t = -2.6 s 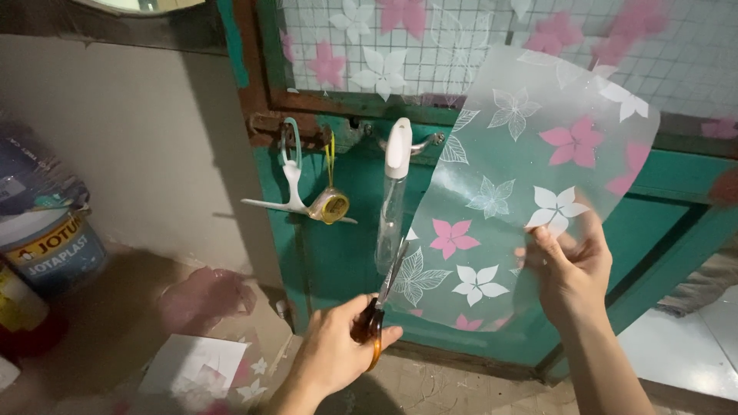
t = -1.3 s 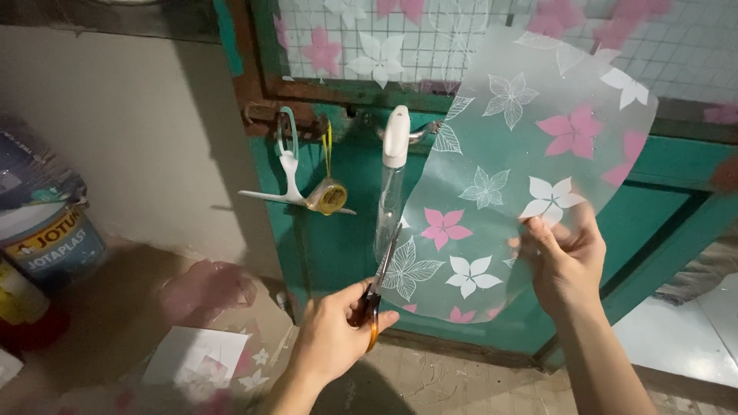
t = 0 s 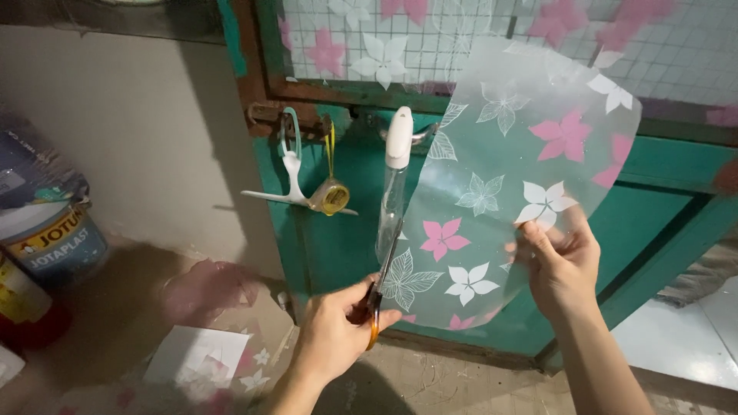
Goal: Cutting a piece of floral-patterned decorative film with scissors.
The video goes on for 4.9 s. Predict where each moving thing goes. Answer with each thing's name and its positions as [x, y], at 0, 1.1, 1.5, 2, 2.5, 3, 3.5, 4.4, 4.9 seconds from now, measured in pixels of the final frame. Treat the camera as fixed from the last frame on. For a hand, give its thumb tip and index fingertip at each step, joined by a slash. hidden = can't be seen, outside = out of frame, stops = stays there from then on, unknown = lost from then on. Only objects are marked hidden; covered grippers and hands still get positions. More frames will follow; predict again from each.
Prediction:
translucent floral-patterned film sheet: [509, 182] [499, 195] [464, 233] [437, 246] [427, 261] [437, 268] [430, 291] [464, 289] [458, 293]
scissors with orange and black handles: [377, 290] [341, 274] [337, 273] [337, 276] [336, 275] [362, 291] [325, 276] [326, 310] [327, 307]
left hand: [400, 317]/[383, 281] [367, 288]/[363, 260] [366, 286]/[359, 260] [370, 288]/[359, 264] [368, 284]/[358, 266] [382, 311]/[382, 292] [362, 288]/[352, 272] [333, 347]/[330, 328] [335, 339]/[338, 309]
right hand: [528, 228]/[549, 204] [532, 227]/[549, 192] [506, 245]/[512, 203] [472, 264]/[470, 222] [473, 270]/[466, 228] [468, 266]/[472, 249] [465, 266]/[465, 273] [496, 259]/[497, 266] [489, 266]/[491, 271]

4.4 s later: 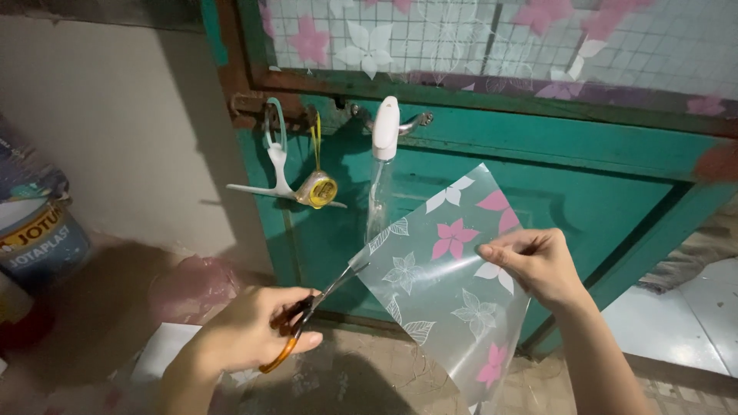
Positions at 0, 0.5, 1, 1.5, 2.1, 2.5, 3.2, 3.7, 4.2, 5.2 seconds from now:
translucent floral-patterned film sheet: [452, 279] [446, 283] [443, 286] [438, 284] [431, 290] [424, 293] [418, 297] [413, 301] [413, 301] [438, 288]
scissors with orange and black handles: [314, 303] [315, 300] [315, 296] [314, 294] [312, 292] [315, 291] [315, 291] [315, 291] [314, 286] [307, 280]
left hand: [322, 340]/[318, 321] [323, 331]/[326, 302] [321, 329]/[324, 288] [319, 326]/[324, 287] [317, 322]/[318, 284] [320, 320]/[321, 279] [321, 326]/[315, 286] [320, 324]/[314, 284] [321, 319]/[317, 284] [327, 305]/[328, 266]
right hand: [483, 248]/[485, 255] [476, 256]/[478, 261] [472, 257]/[473, 262] [469, 258]/[471, 260] [461, 261]/[462, 262] [454, 265]/[456, 267] [445, 271]/[452, 265] [439, 274]/[445, 268] [439, 273]/[445, 267] [470, 259]/[474, 265]

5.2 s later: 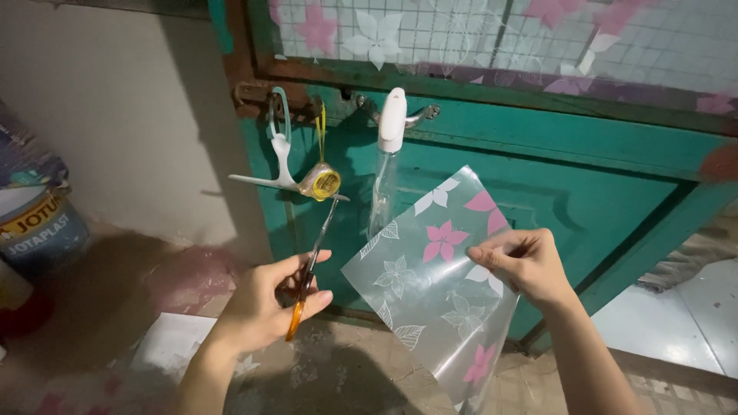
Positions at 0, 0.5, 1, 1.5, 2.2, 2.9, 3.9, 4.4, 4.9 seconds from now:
translucent floral-patterned film sheet: [441, 281] [455, 275] [453, 276] [450, 275] [441, 277] [433, 277] [425, 285] [421, 287] [417, 289]
scissors with orange and black handles: [309, 271] [315, 297] [315, 295] [316, 292] [319, 285] stops
left hand: [330, 296]/[330, 258] [326, 330]/[332, 295] [323, 328]/[330, 294] [322, 324]/[326, 290] [323, 318]/[326, 282] [323, 314]/[326, 276] [321, 321]/[315, 279] [322, 320]/[314, 277] [325, 316]/[317, 275]
right hand: [473, 253]/[477, 259] [487, 248]/[492, 255] [485, 250]/[488, 258] [480, 250]/[485, 258] [471, 254]/[475, 260] [465, 255]/[468, 257] [451, 260]/[459, 256] [446, 262]/[453, 259] [443, 265]/[450, 261]

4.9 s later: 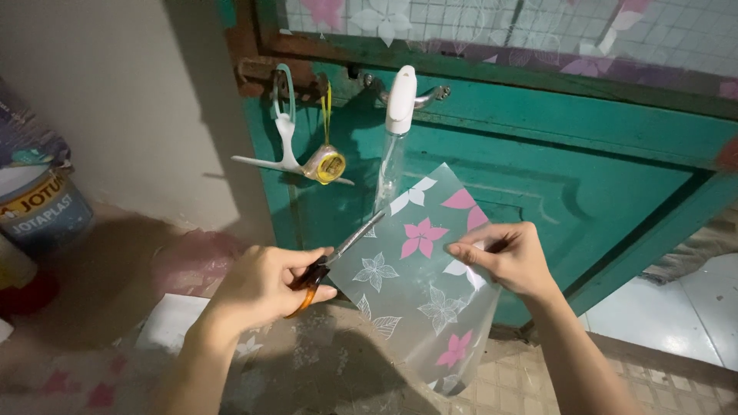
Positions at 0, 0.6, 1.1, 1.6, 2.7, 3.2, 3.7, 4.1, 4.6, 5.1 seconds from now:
translucent floral-patterned film sheet: [421, 274] [415, 278] [411, 283] [408, 283] [400, 294] [396, 298] [395, 299] [393, 301] [394, 299] [411, 260]
scissors with orange and black handles: [324, 265] [324, 265] [327, 263] [331, 261] [338, 256] [339, 255] [342, 251] [343, 250] [345, 248] [308, 223]
left hand: [328, 299]/[321, 258] [330, 301]/[321, 259] [335, 293]/[334, 249] [336, 293]/[327, 253] [347, 294]/[337, 257] [350, 289]/[340, 255] [353, 286]/[341, 248] [354, 282]/[344, 247] [357, 280]/[346, 244] [330, 242]/[314, 205]
right hand: [448, 250]/[456, 247] [442, 254]/[450, 250] [438, 256]/[442, 256] [434, 259]/[438, 254] [419, 269]/[424, 264] [416, 272]/[419, 267] [411, 273]/[416, 269] [410, 275]/[414, 271] [411, 274]/[413, 270] [448, 238]/[437, 237]

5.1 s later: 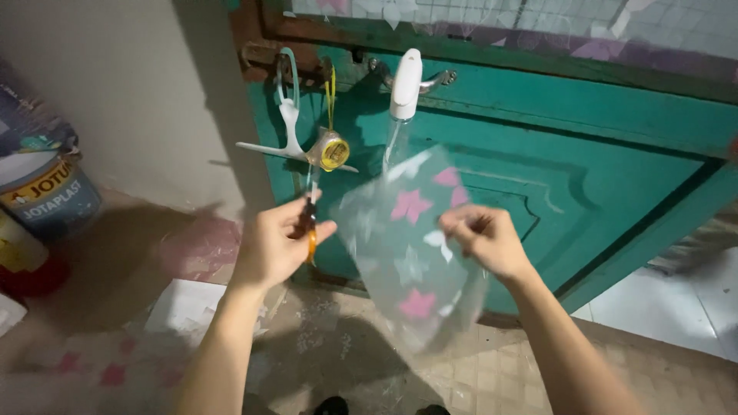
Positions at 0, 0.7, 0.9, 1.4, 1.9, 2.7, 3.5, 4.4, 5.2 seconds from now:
translucent floral-patterned film sheet: [413, 248] [405, 221] [412, 229] [411, 257] [379, 224] [398, 241] [487, 182] [455, 183] [387, 241]
scissors with orange and black handles: [310, 210] [316, 207] [318, 212] [302, 209] [266, 190] [315, 213] [279, 190] [305, 201] [325, 196]
left hand: [332, 229]/[316, 192] [350, 224]/[334, 195] [354, 236]/[341, 210] [346, 239]/[334, 205] [307, 195]/[292, 176] [345, 238]/[328, 187] [323, 197]/[305, 179] [350, 208]/[332, 193] [362, 216]/[357, 198]
right hand: [451, 226]/[440, 225] [439, 228]/[434, 207] [430, 259]/[426, 219] [439, 268]/[437, 237] [434, 290]/[411, 256] [428, 234]/[414, 236] [490, 201]/[478, 212] [506, 193]/[536, 158] [404, 293]/[355, 278]

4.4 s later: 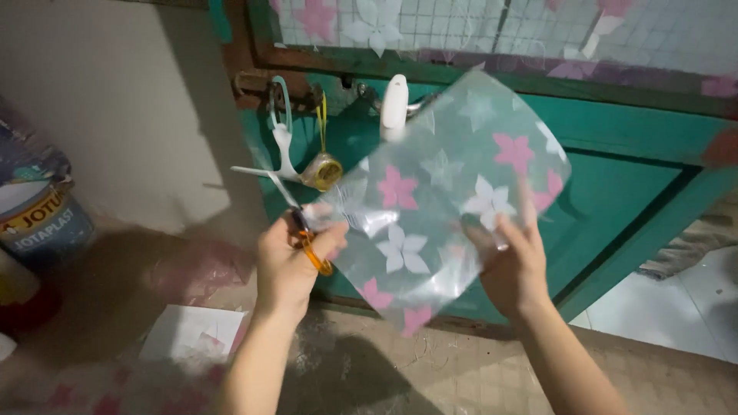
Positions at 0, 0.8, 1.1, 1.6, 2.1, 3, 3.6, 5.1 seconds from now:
translucent floral-patterned film sheet: [444, 198] [381, 257] [389, 261] [414, 264] [427, 246] [459, 225] [462, 225] [486, 217]
scissors with orange and black handles: [300, 221] [318, 216] [310, 216] [324, 217] [326, 217] [332, 221] [330, 219] [346, 240]
left hand: [344, 227]/[326, 212] [355, 235]/[350, 217] [362, 240]/[341, 213] [372, 243]/[348, 211] [373, 245]/[354, 211] [372, 254]/[359, 222] [372, 250]/[353, 231] [369, 271]/[362, 252]
right hand: [493, 206]/[520, 171] [401, 308]/[351, 295] [487, 281]/[465, 197] [432, 255]/[439, 260] [444, 236]/[454, 242] [475, 218]/[487, 206] [478, 230]/[482, 226] [510, 215]/[509, 223]

